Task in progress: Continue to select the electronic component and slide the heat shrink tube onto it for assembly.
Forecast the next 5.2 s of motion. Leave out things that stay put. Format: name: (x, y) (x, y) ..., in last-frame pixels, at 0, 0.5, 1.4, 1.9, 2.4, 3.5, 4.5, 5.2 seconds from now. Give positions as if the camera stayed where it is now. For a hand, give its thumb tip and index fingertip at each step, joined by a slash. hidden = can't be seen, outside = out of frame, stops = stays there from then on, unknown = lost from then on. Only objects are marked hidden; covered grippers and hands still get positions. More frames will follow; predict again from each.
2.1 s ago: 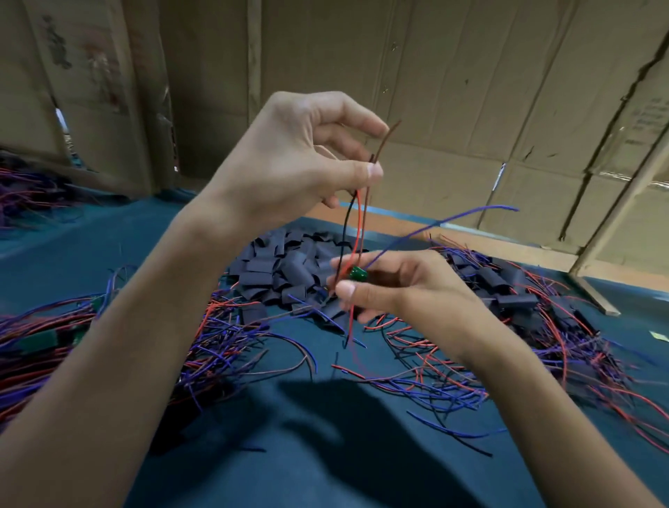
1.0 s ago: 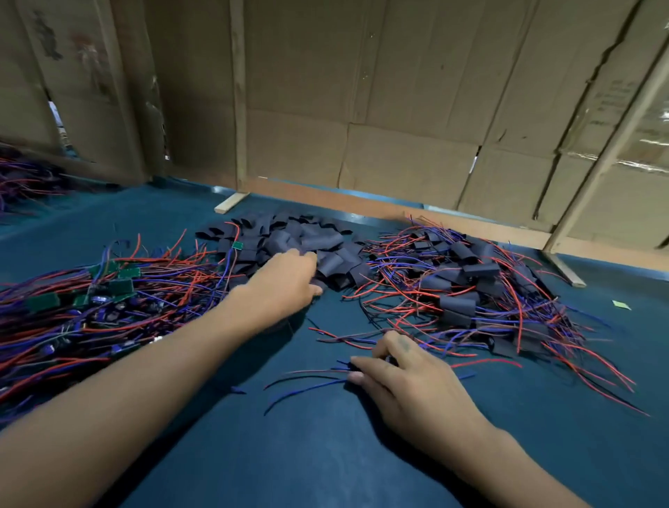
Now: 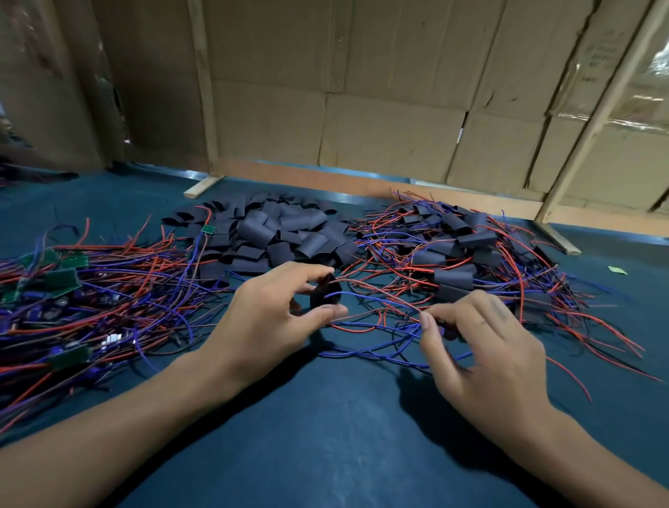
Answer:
small green circuit board with wires: (444, 330) (450, 332) (445, 332) (451, 327) (435, 319) (404, 328) (416, 222) hidden
black heat shrink tube: (325, 294) (319, 290) (324, 298) (330, 298) (330, 299) (380, 334) (410, 223) (488, 265)
left hand: (343, 313)/(336, 275) (334, 314)/(323, 272) (341, 318)/(337, 276) (342, 317)/(340, 273) (343, 319)/(341, 276) (387, 335)/(384, 305) (432, 223)/(424, 209) (281, 263)/(289, 241)
right hand: (434, 310)/(434, 314) (437, 310)/(441, 310) (428, 319)/(432, 310) (438, 313)/(439, 305) (424, 328)/(416, 311) (419, 329)/(417, 320) (437, 327)/(422, 312) (389, 369)/(372, 360)

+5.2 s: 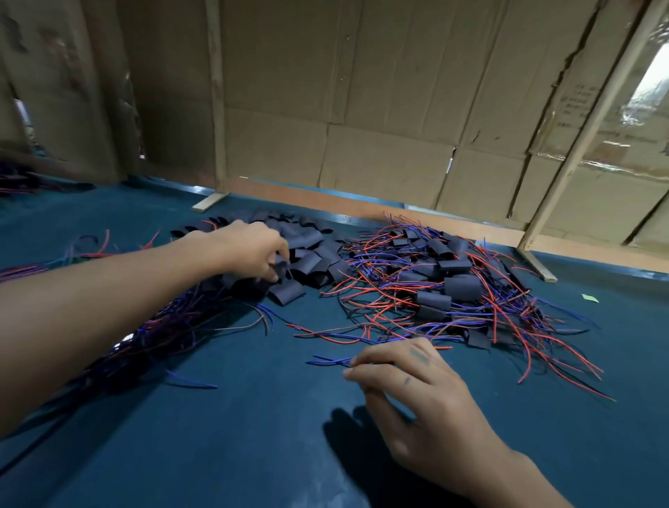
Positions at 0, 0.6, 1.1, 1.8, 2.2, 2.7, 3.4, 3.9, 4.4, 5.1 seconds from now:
black heat shrink tube: (280, 268) (351, 352) (380, 350) (382, 338) (366, 354) (366, 346) (419, 324) (409, 350) (409, 340) (404, 347)
small green circuit board with wires: (213, 245) (213, 245) (211, 247) (279, 244) (271, 249) (266, 242) (346, 288) (376, 313) (387, 333) (387, 339)
left hand: (278, 277)/(286, 258) (392, 369)/(387, 348) (221, 263)/(192, 262) (293, 243)/(312, 244) (286, 249)/(307, 257) (279, 243)/(302, 253) (383, 293)/(394, 289) (388, 307)/(379, 317) (391, 317)/(383, 342) (388, 321)/(400, 363)
right hand: (365, 376)/(351, 367) (371, 351)/(357, 327) (372, 364)/(366, 341) (381, 347)/(369, 317) (353, 380)/(362, 334) (362, 364)/(365, 330) (408, 333)/(411, 330) (384, 374)/(393, 352) (388, 361)/(388, 332) (386, 359)/(389, 319)

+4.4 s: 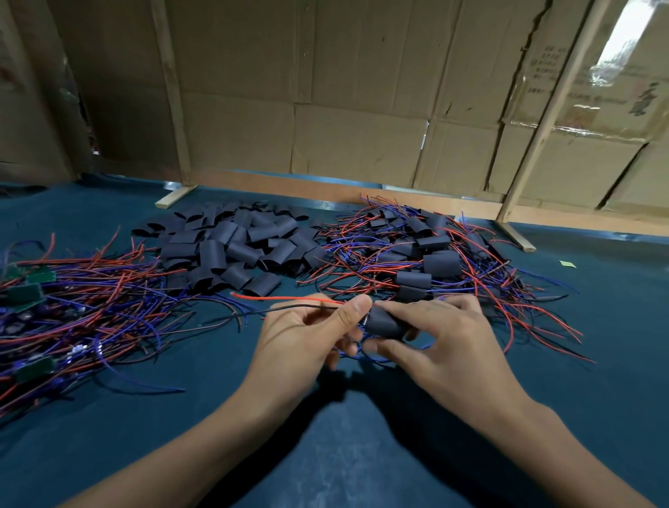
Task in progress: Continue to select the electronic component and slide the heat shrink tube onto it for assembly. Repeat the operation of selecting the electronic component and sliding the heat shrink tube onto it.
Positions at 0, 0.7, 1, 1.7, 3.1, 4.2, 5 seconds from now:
black heat shrink tube: (385, 323) (379, 330) (396, 319) hidden (457, 231) stops
small green circuit board with wires: (363, 317) (367, 325) (379, 317) hidden hidden hidden hidden
black heat shrink tube: hidden hidden hidden hidden (315, 334) (339, 313) (348, 292)
small green circuit board with wires: hidden hidden hidden hidden hidden (196, 211) (342, 269)
left hand: (366, 300)/(360, 327) (364, 305)/(380, 348) (364, 299)/(383, 316) (260, 285)/(252, 255) (309, 316)/(306, 290) (213, 189)/(245, 136) (290, 180)/(284, 178)
right hand: (366, 347)/(366, 316) (365, 344)/(366, 303) (383, 335)/(377, 307) (444, 245)/(441, 175) (300, 346)/(306, 299) (324, 325)/(327, 289) (347, 298)/(332, 293)

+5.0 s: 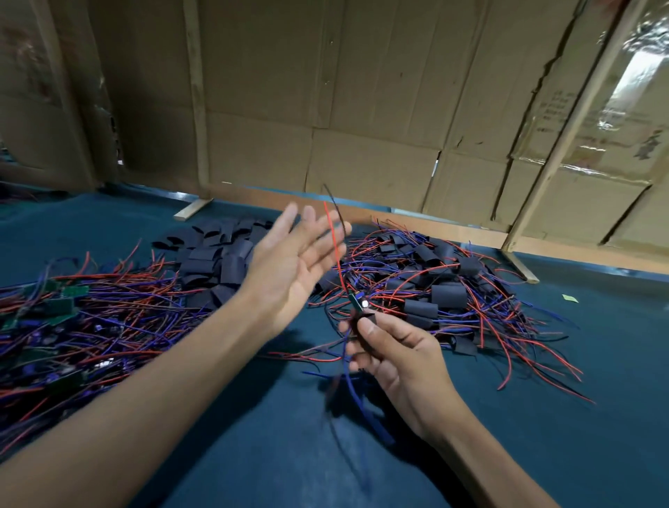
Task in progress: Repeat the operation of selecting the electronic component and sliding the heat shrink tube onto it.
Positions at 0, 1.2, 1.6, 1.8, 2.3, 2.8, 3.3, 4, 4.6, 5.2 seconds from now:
black heat shrink tube: (362, 323) (312, 362) (303, 368) (302, 367) (308, 366) (299, 373) (308, 362) (369, 335) (374, 325) (381, 327)
small green circuit board with wires: (358, 301) (245, 247) (233, 249) (239, 253) (244, 254) (230, 261) (234, 264) (330, 281) (355, 313) (363, 319)
left hand: (313, 214)/(305, 207) (257, 225)/(298, 236) (248, 219)/(292, 243) (256, 222)/(298, 247) (263, 224)/(297, 250) (244, 227)/(288, 249) (262, 229)/(310, 259) (324, 272)/(325, 287) (356, 295)/(353, 309) (367, 315)/(361, 318)
right hand: (361, 329)/(347, 322) (304, 376)/(298, 354) (299, 387)/(291, 368) (298, 379)/(290, 360) (308, 376)/(295, 354) (298, 384)/(288, 362) (300, 370)/(289, 356) (367, 328)/(359, 328) (360, 338)/(377, 285) (364, 339)/(379, 283)

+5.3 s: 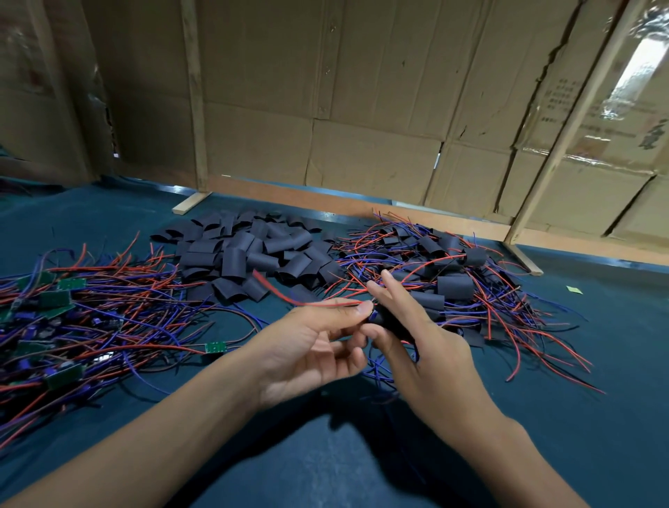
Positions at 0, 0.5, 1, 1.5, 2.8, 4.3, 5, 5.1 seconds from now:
black heat shrink tube: (389, 319) (383, 324) (383, 321) (471, 220) hidden hidden hidden hidden
small green circuit board with wires: (373, 311) (372, 319) (373, 316) (455, 216) hidden hidden hidden hidden
black heat shrink tube: hidden hidden hidden hidden (297, 298) (337, 283) (333, 277) (335, 276)
small green circuit board with wires: (215, 347) (215, 347) (215, 347) (215, 347) (385, 277) (359, 276) (353, 271) (354, 271)
left hand: (377, 311)/(373, 310) (375, 317)/(373, 311) (375, 315)/(370, 315) (290, 307)/(280, 284) (302, 314)/(314, 296) (333, 296)/(330, 256) (325, 287)/(328, 249) (329, 288)/(331, 250)
right hand: (373, 332)/(385, 272) (369, 343)/(377, 278) (364, 337)/(365, 302) (450, 225)/(456, 215) (373, 272)/(381, 287) (362, 279)/(372, 215) (361, 276)/(368, 263) (362, 277)/(365, 268)

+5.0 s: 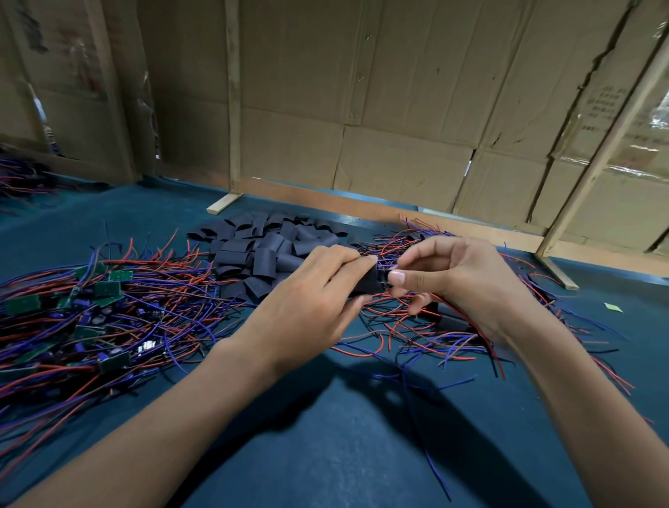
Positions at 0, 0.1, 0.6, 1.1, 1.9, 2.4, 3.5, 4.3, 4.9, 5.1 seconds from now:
black heat shrink tube: (365, 281) (366, 280) (369, 283) (432, 271) hidden hidden hidden hidden hidden hidden
small green circuit board with wires: (385, 277) (385, 276) (380, 276) (452, 268) hidden hidden hidden hidden hidden hidden
black heat shrink tube: hidden hidden hidden hidden (370, 271) (411, 255) (394, 280) (425, 313) (424, 308) (391, 325)
small green circuit board with wires: hidden hidden hidden hidden hidden hidden (350, 310) (340, 314) (310, 245) (285, 246)
left hand: (357, 290)/(360, 253) (360, 292)/(364, 255) (366, 296)/(369, 253) (314, 267)/(299, 218) (370, 294)/(361, 291) (269, 265)/(247, 244) (360, 310)/(354, 300) (340, 317)/(339, 301) (311, 244)/(323, 243) (291, 231)/(318, 237)
right hand: (394, 281)/(400, 269) (396, 282)/(397, 274) (380, 280)/(379, 271) (446, 264)/(451, 256) (365, 281)/(364, 253) (412, 248)/(408, 226) (389, 279)/(386, 262) (408, 328)/(422, 290) (432, 325)/(424, 297) (402, 348)/(396, 313)

